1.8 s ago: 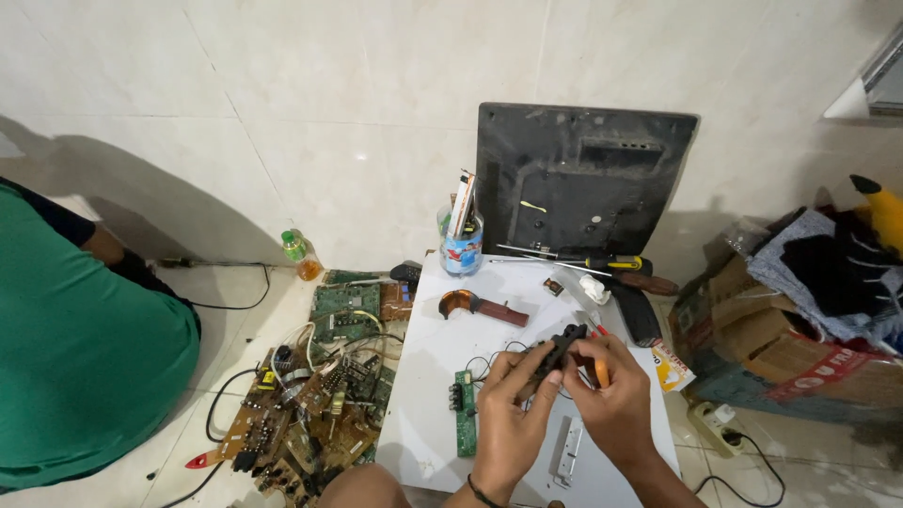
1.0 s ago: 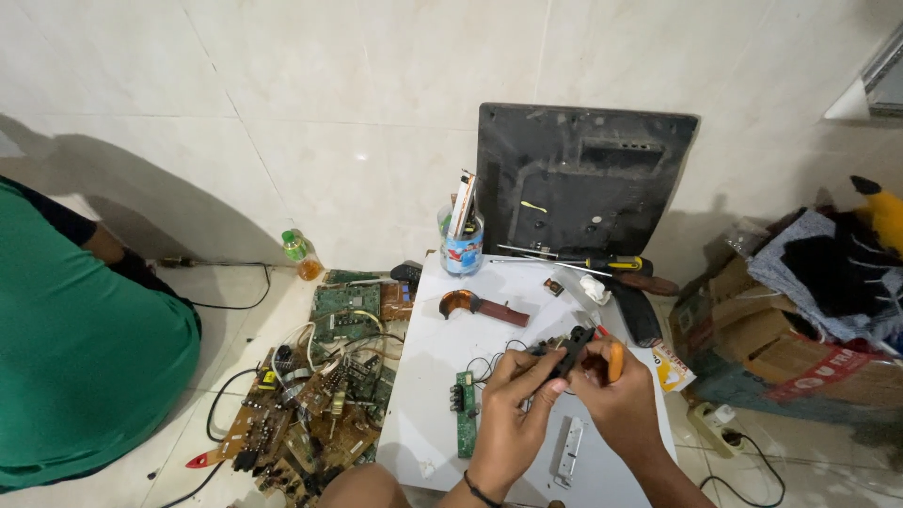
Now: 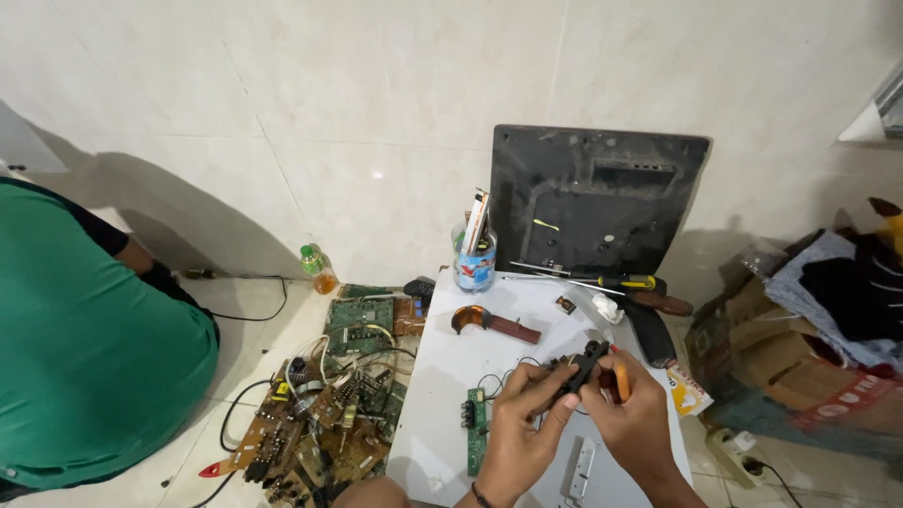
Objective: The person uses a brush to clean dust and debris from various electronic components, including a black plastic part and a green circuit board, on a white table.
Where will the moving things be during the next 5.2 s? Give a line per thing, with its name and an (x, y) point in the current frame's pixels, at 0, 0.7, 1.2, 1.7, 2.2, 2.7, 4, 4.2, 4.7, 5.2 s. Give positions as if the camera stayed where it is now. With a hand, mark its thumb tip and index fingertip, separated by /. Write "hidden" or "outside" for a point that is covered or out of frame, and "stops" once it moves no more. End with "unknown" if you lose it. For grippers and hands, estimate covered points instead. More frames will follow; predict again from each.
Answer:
right hand: (589, 385)/(606, 397) (588, 379)/(593, 377) (590, 379)/(593, 379) (587, 383)/(590, 376) (584, 377)/(588, 380) (584, 376)/(595, 361) (586, 375)/(602, 355) (586, 376)/(603, 361) (589, 382)/(604, 380) (587, 381)/(603, 386)

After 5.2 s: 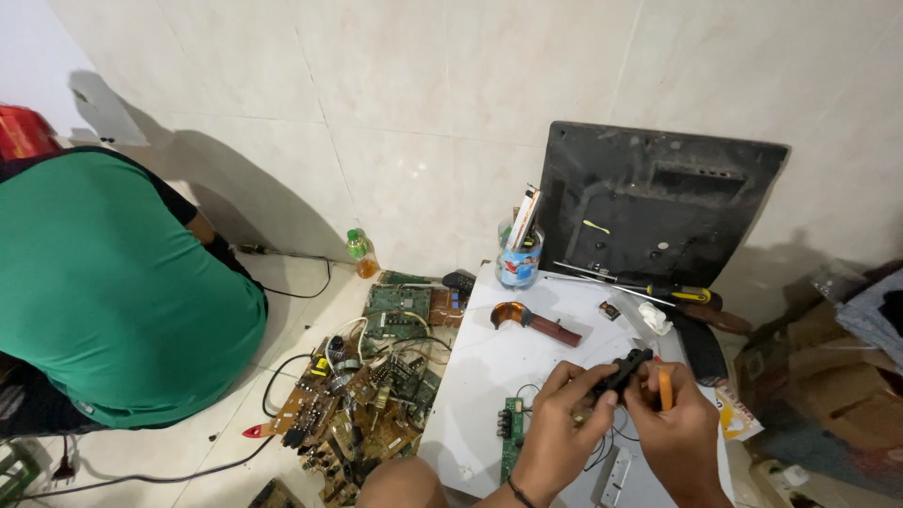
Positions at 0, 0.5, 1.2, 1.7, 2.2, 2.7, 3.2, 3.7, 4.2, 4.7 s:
black plastic part: (624, 374) (625, 372) (626, 374) (623, 366) (621, 372) (618, 371) (619, 369) (609, 368) (591, 377) (566, 379)
orange-handled brush: (665, 391) (667, 403) (673, 413) (680, 417) (656, 418) (665, 434) (689, 436) (708, 425) (711, 409) (686, 401)
left hand: (610, 395)/(615, 368) (607, 388)/(615, 363) (601, 382)/(615, 362) (597, 379)/(609, 353) (593, 372)/(610, 354) (589, 370)/(608, 354) (583, 365)/(602, 349) (571, 356)/(593, 347) (553, 344)/(583, 351) (549, 332)/(576, 339)
right hand: (634, 388)/(652, 395) (636, 388)/(657, 398) (636, 392)/(656, 397) (635, 383)/(640, 364) (634, 388)/(633, 372) (640, 389)/(636, 372) (649, 387)/(644, 377) (647, 384)/(640, 372) (651, 377)/(643, 371) (633, 371)/(621, 371)

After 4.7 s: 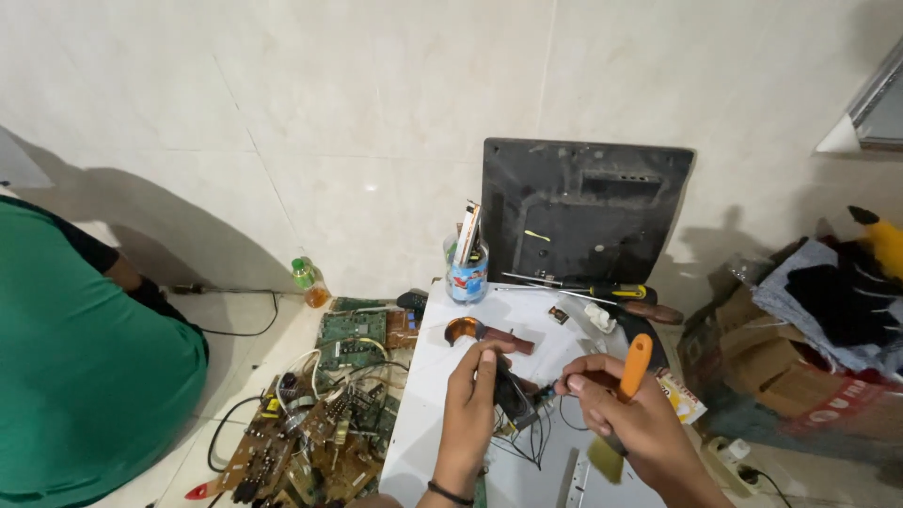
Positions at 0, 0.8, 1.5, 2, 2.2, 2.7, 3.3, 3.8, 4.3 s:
black plastic part: (511, 394) (464, 377) (513, 390) (521, 369) (517, 394) (505, 450) (517, 447) (514, 437) (520, 439)
orange-handled brush: (624, 399) (585, 367) (613, 379) (575, 381) (566, 368) (578, 444) (584, 428) (590, 420) (577, 434)
wide green circuit board: (516, 412) (498, 381) stops
left hand: (490, 348)/(517, 352) (456, 357)/(463, 335) (501, 366)/(516, 345) (502, 338)/(527, 336) (499, 347)/(529, 346) (478, 402)/(507, 400) (489, 400)/(511, 390) (483, 388)/(510, 380) (488, 388)/(513, 377)
right hand: (574, 377)/(563, 378) (574, 365)/(567, 363) (595, 363)/(575, 356) (540, 370)/(557, 413) (538, 363)/(525, 349) (558, 434)/(545, 451) (560, 423)/(539, 407) (567, 418)/(545, 411) (554, 435)/(533, 424)

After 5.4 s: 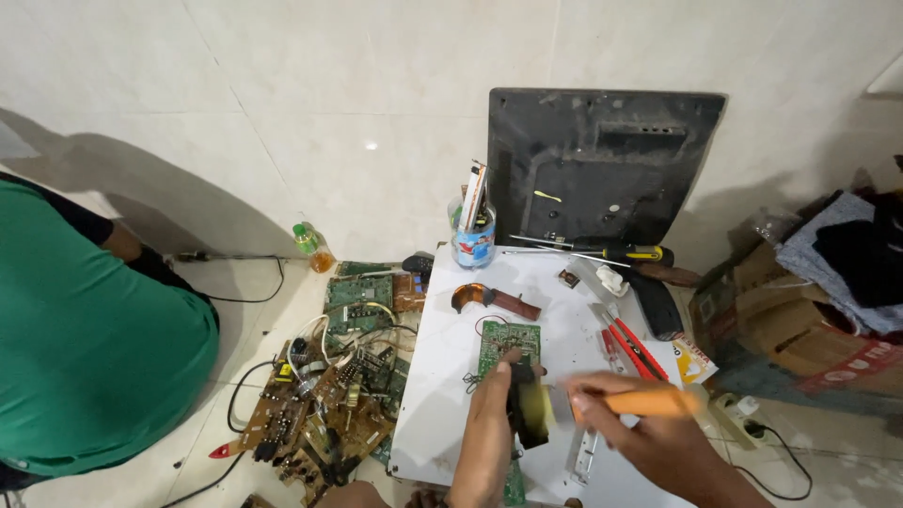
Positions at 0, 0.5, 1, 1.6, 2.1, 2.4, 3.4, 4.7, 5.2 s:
black plastic part: (528, 409) (528, 409) (527, 344) (532, 355) (544, 354) (537, 363) (543, 367) (549, 379) (548, 379)
orange-handled brush: (611, 404) (617, 390) (643, 355) (614, 372) (607, 377) (611, 388) (616, 394) (637, 365) (634, 362)
left hand: (497, 361)/(520, 349) (499, 362)/(520, 346) (537, 371)/(527, 295) (548, 388)/(558, 345) (542, 416)/(560, 334) (555, 400)/(560, 344) (561, 421)/(560, 348) (550, 416)/(555, 339) (545, 409)/(552, 336)
right hand: (581, 398)/(561, 388) (591, 391)/(569, 362) (616, 348)/(598, 326) (595, 373)/(573, 346) (592, 378)/(563, 357) (596, 386)/(569, 369) (593, 396)/(570, 370) (610, 367)/(601, 335) (610, 363)/(602, 334)

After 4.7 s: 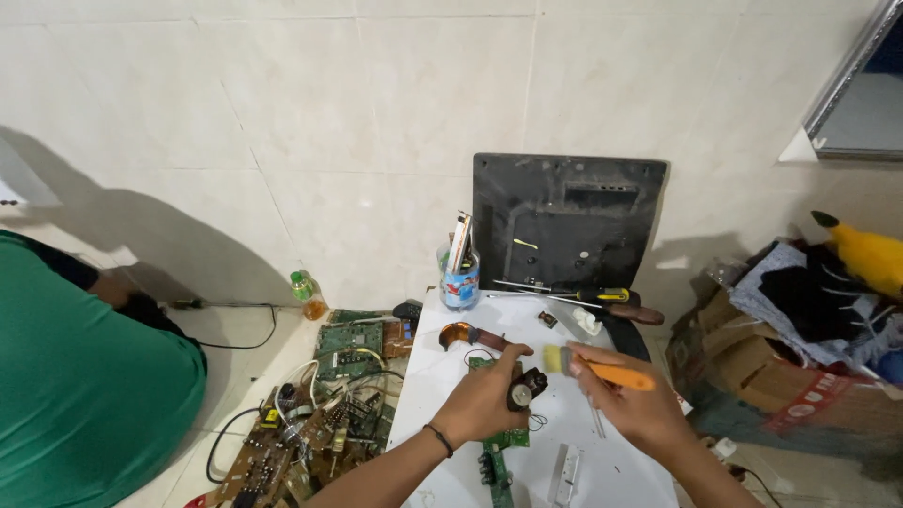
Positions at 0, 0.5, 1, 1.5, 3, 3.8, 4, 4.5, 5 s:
black plastic part: (526, 389) (526, 391) (526, 393) (529, 400) (531, 396) (532, 398) (532, 385) (525, 423) (543, 471)
orange-handled brush: (598, 370) (596, 368) (591, 370) (596, 363) (594, 371) (591, 385) (595, 359) (550, 413) (547, 446)
left hand: (528, 423)/(531, 355) (524, 419)/(529, 353) (522, 419)/(526, 345) (522, 425)/(530, 346) (536, 418)/(526, 359) (537, 420)/(535, 372) (533, 390)/(524, 365) (496, 359)/(492, 367) (490, 390)/(454, 356)
right hand: (575, 370)/(568, 347) (576, 368)/(570, 347) (571, 368)/(561, 349) (579, 360)/(568, 346) (577, 379)/(562, 351) (577, 374)/(568, 400) (581, 363)/(569, 382) (539, 437)/(574, 429) (558, 471)/(558, 460)

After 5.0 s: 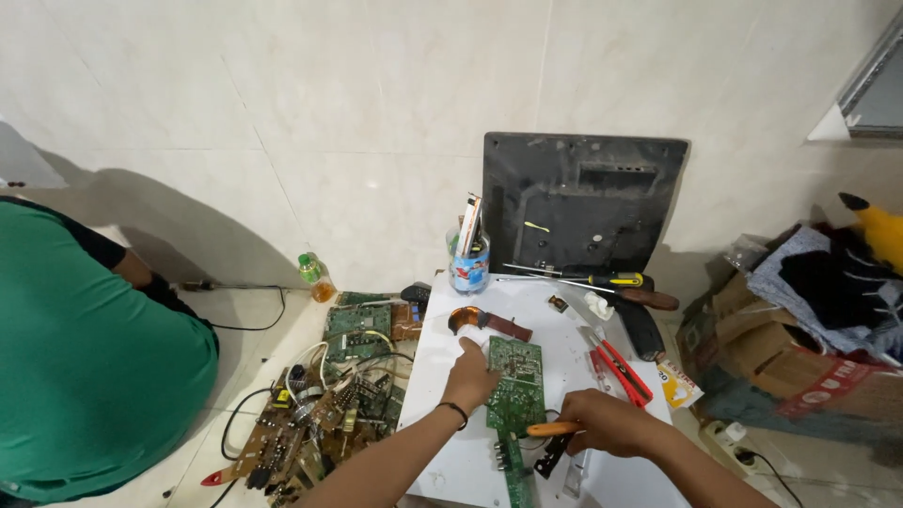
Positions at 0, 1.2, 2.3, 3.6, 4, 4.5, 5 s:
black plastic part: (553, 452) (556, 431) (556, 431) (556, 431) (556, 431) (556, 431) hidden
orange-handled brush: (557, 428) (598, 352) (596, 354) (570, 381) (559, 373) (572, 387) (585, 402)
wide green circuit board: (515, 384) (528, 353) (503, 374) (505, 378) (507, 379) (512, 338) (499, 364)
curved copper coil: (466, 316) (466, 316) (466, 316) (466, 316) (472, 308) (443, 287) (441, 284)
left hand: (500, 372)/(463, 338) (504, 346)/(496, 321) (476, 363)/(480, 358) (457, 320)/(456, 332) (454, 316)/(452, 324) (430, 300)/(434, 304) (428, 296)/(430, 297)
right hand: (568, 452)/(569, 441) (577, 355)/(572, 338) (587, 348)/(576, 339) (581, 391)/(585, 394) (525, 387)/(545, 401) (530, 351)/(542, 352) (531, 396)/(506, 382)

